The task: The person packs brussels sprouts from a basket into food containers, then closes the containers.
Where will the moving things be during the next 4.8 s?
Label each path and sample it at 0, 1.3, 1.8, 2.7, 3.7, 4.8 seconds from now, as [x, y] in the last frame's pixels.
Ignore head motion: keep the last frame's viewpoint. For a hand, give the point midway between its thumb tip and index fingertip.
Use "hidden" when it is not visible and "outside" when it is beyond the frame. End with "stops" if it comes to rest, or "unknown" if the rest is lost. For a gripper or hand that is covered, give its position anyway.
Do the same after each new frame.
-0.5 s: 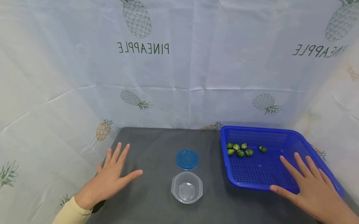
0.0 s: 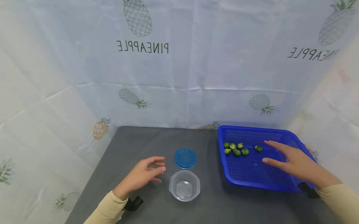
green brussels sprout: [245, 152] [244, 151] [245, 152] [240, 147] [181, 173] hidden
left hand: [164, 165] [174, 181] [173, 180] [173, 179] [173, 181] [174, 182]
right hand: [265, 153] [247, 151] [247, 152] [241, 147] [181, 175] [177, 185]

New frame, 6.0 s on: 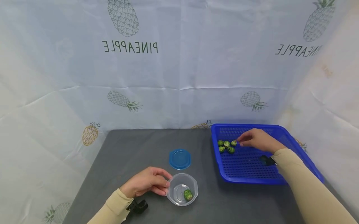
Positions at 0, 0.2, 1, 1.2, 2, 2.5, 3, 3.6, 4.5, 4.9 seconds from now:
green brussels sprout: [231, 150] [231, 150] [231, 150] [231, 150] [230, 149] [229, 149] [235, 148] [229, 146] [181, 182] [179, 193]
right hand: [240, 144] [249, 143] [247, 147] [245, 149] [232, 151] [231, 151] [235, 150] [230, 148] [181, 185] [178, 197]

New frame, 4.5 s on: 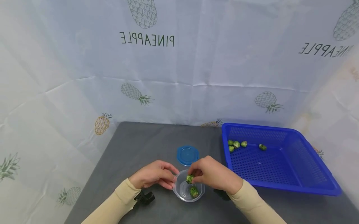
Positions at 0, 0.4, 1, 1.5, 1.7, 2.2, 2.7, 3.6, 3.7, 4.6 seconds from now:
green brussels sprout: [190, 179] [187, 190] [186, 195] stops
green brussels sprout: [263, 147] [263, 147] [263, 147] [263, 147] [263, 147] [263, 147] [263, 147] [263, 146] [263, 146] [252, 149]
right hand: [190, 183] [187, 193] [186, 196] [211, 164] [233, 150] [264, 145] [269, 146] [266, 149] [265, 148] [252, 152]

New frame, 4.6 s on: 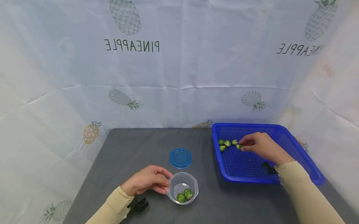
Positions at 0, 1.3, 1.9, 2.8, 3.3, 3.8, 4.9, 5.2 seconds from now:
green brussels sprout: [240, 147] [176, 176] [174, 182] [175, 188] stops
right hand: [241, 149] [176, 180] [172, 185] [171, 188] [197, 160] [229, 141] [228, 144] [227, 145]

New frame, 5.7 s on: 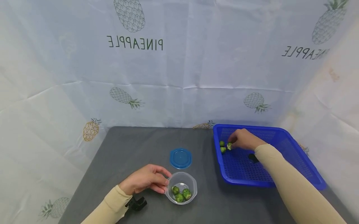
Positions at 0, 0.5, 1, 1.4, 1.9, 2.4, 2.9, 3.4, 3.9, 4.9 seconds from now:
green brussels sprout: [230, 146] [236, 147] [205, 154] [184, 169] [180, 179] [180, 182] [180, 181] [183, 183] stops
right hand: [230, 147] [237, 148] [206, 154] [183, 170] [179, 182] [178, 184] [178, 181] [220, 149] [240, 142] [236, 145]

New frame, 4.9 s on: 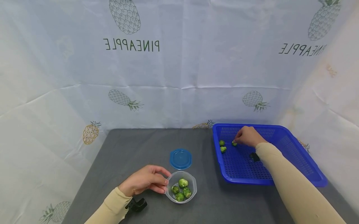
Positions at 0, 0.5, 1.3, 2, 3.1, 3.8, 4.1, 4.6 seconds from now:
pale green brussels sprout: [234, 143] [235, 142] [221, 146] [176, 179] [174, 191] stops
right hand: [236, 143] [237, 143] [224, 147] [177, 179] [178, 189] [220, 152] [226, 148] [225, 148]

